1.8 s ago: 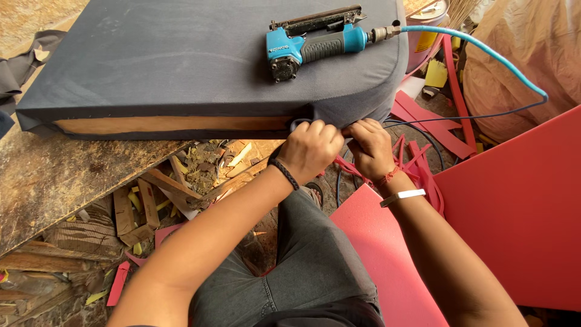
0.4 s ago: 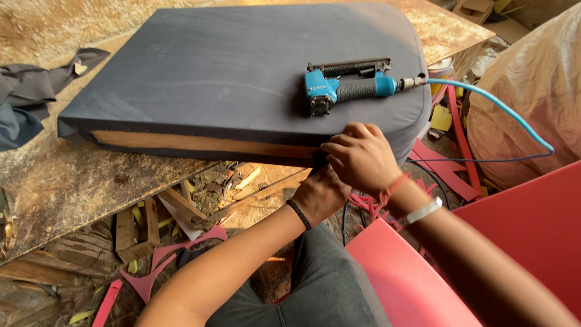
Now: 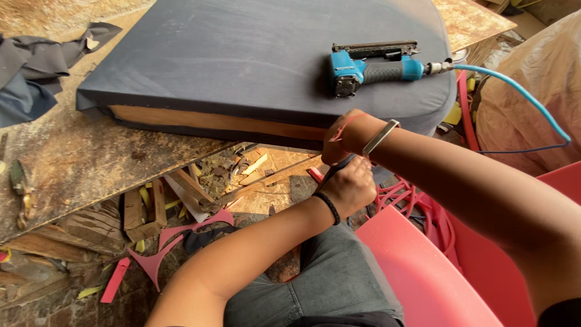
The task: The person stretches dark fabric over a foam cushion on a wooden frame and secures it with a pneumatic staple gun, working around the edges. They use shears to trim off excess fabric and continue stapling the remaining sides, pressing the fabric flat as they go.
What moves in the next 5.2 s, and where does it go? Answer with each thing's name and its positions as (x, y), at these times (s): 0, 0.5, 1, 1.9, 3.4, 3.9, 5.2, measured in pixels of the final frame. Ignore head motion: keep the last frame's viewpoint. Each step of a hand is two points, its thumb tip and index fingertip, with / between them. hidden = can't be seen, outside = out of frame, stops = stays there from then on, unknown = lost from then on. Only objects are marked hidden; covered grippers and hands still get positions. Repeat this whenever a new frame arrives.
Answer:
blue pneumatic staple gun: (374, 69) (375, 69) (397, 118) (370, 185) (394, 181) (375, 179) (409, 180)
left hand: (365, 181)/(366, 167) (357, 159)/(360, 154) (348, 158)/(355, 155) (343, 155)/(346, 157) (368, 171)/(374, 170) (364, 171)/(352, 179) (367, 174)/(381, 143)
right hand: (335, 144)/(336, 142) (384, 67)/(373, 54) (396, 131)/(392, 97) (370, 204)/(376, 174) (382, 193)/(392, 194) (379, 200)/(385, 176) (392, 196)/(399, 194)

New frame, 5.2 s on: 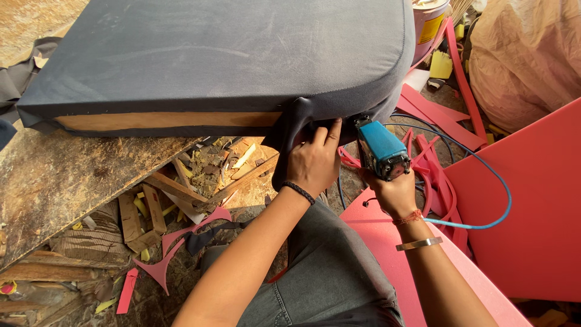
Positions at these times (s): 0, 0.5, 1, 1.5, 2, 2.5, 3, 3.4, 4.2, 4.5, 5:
blue pneumatic staple gun: (381, 151) (359, 161) (368, 104) (359, 105) (319, 147) (311, 143) (320, 169) (309, 157) (308, 150) (313, 162) (304, 149)
left hand: (331, 153)/(338, 117) (313, 137)/(319, 128) (308, 117)/(297, 114) (287, 101)/(276, 109) (278, 98)/(255, 108) (278, 99)/(254, 107) (278, 113)/(256, 116) (271, 114)/(253, 111) (267, 112)/(254, 109) (271, 116)/(253, 114) (260, 103)/(246, 108)
right hand: (362, 172)/(369, 169) (352, 181)/(360, 171) (351, 133)/(366, 132) (346, 136)/(359, 130) (342, 164)/(321, 129) (330, 162)/(318, 130) (340, 182)/(324, 151) (331, 173)/(321, 143) (328, 163)/(318, 134) (334, 177)/(319, 144) (324, 166)/(315, 129)

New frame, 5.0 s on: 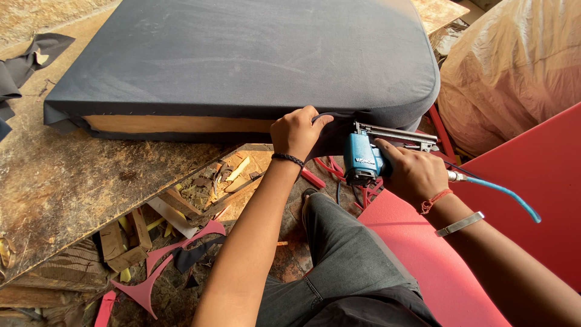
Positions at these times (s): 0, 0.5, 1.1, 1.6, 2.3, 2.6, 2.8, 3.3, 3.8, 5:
blue pneumatic staple gun: (378, 155) (383, 151) (395, 189) (440, 158) (448, 90) (366, 66) (284, 79) (214, 92) (154, 93) (154, 93)
dark grey upholstered cushion: (256, 56) (256, 56) (256, 56) (256, 56) (267, 60) (260, 83) (242, 75) (209, 81) (210, 93) (210, 93)
large metal shears: outside outside outside outside outside outside outside outside outside (140, 232)
left hand: (332, 117)/(314, 120) (332, 117)/(314, 121) (309, 131)/(303, 128) (318, 173)/(309, 169) (369, 147)/(371, 142) (277, 196)/(284, 189) (212, 219)/(211, 205) (189, 222)/(189, 210) outside (197, 273)/(187, 276)
right hand: (385, 171)/(379, 140) (386, 169)/(384, 139) (393, 204)/(398, 172) (443, 165)/(423, 143) (463, 82)/(453, 49) (383, 68)/(364, 31) (284, 103)/(258, 62) (192, 126)/(165, 100) (96, 207)/(64, 175) (189, 190)/(171, 190)

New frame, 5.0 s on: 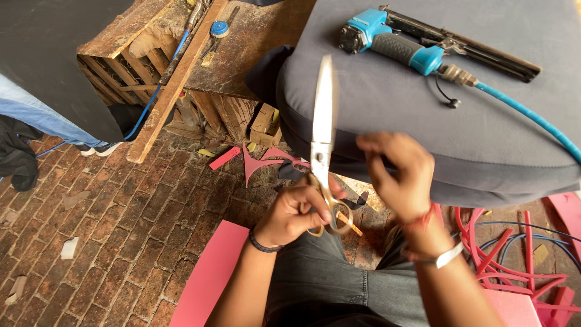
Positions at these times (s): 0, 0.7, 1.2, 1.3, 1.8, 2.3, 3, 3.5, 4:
large metal shears: (320, 154) (433, 235) (461, 262) (461, 251) (471, 232) (472, 216) (458, 195) stops
dark fabric strip: hidden hidden hidden hidden (386, 184) (378, 182) (372, 182) (359, 183) (357, 185)
left hand: (331, 220)/(326, 216) (413, 262)/(427, 247) (400, 187)/(399, 201) (401, 187)/(398, 201) (399, 191)/(397, 205) (393, 194)/(383, 215) (389, 199)/(375, 217) (365, 200)/(350, 215) (364, 201)/(345, 215)
right hand: (377, 157)/(367, 145) (418, 287)/(421, 286) (474, 313)/(480, 302) (471, 299)/(468, 283) (493, 283)/(516, 283) (502, 264)/(513, 257) (488, 236)/(510, 233) (486, 237)/(510, 233) (488, 239)/(509, 240)

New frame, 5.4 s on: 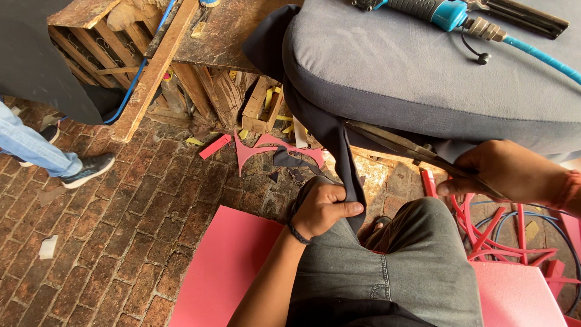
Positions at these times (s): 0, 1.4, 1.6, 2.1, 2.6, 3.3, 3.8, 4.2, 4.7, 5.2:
large metal shears: (419, 155) (407, 207) (450, 223) (528, 262) (526, 242) (468, 228) (405, 174) (399, 178) (389, 159) (393, 140)
dark fabric strip: (343, 159) (284, 84) (307, 111) (400, 143) (405, 148) (404, 140) (392, 134) (365, 144) (341, 124) (332, 123)
left hand: (356, 205)/(349, 214) (291, 92)/(285, 90) (323, 112)/(315, 112) (466, 202)/(442, 176) (453, 201)/(440, 200) (417, 217)/(406, 213) (358, 208)/(349, 201) (311, 167)/(295, 168) (280, 120)/(268, 122) (274, 123)/(261, 124)
right hand: (439, 190)/(457, 189) (408, 246)/(423, 257) (464, 271)/(471, 269) (559, 322)/outside (550, 299)/outside (458, 266)/(477, 290) (389, 197)/(398, 231) (378, 203)/(378, 221) (363, 189)/(366, 198) (362, 166)/(369, 171)

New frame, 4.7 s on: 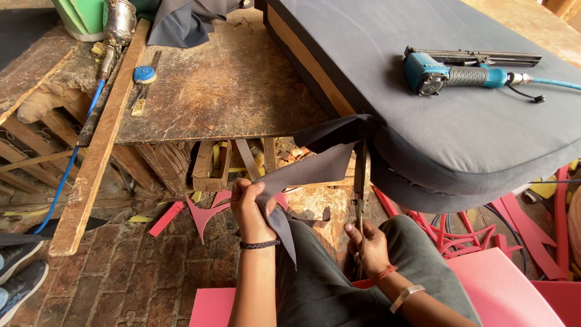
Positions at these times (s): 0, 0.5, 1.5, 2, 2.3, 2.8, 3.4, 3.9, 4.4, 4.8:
dark grey upholstered cushion: (436, 73) (436, 73) (436, 73) (436, 73) (436, 73) (436, 73) (403, 84) (350, 84) (342, 89) (309, 102)
large metal shears: (360, 193) (359, 175) (364, 205) (416, 226) (411, 223) (459, 224) (529, 220) (488, 151) (481, 51) (416, 78)
dark fabric strip: (309, 171) (302, 172) (254, 212) (290, 216) (290, 216) (290, 216) (290, 216) (290, 216) (290, 216) hidden
left hand: (258, 184)/(247, 188) (257, 189)/(243, 193) (207, 209)/(185, 209) (390, 171)/(388, 169) (388, 179)/(385, 174) (449, 201)/(449, 181) (462, 183)/(451, 164) (311, 172)/(288, 134) (403, 150)/(390, 132) (291, 124)/(290, 121)
right hand: (347, 226)/(351, 234) (340, 205)/(346, 208) (361, 237)/(375, 249) (409, 268)/(414, 274) (405, 267)/(413, 276) (434, 260)/(440, 274) (494, 247)/(500, 261) (480, 182)/(492, 177) (474, 80)/(495, 86) (420, 105)/(440, 102)

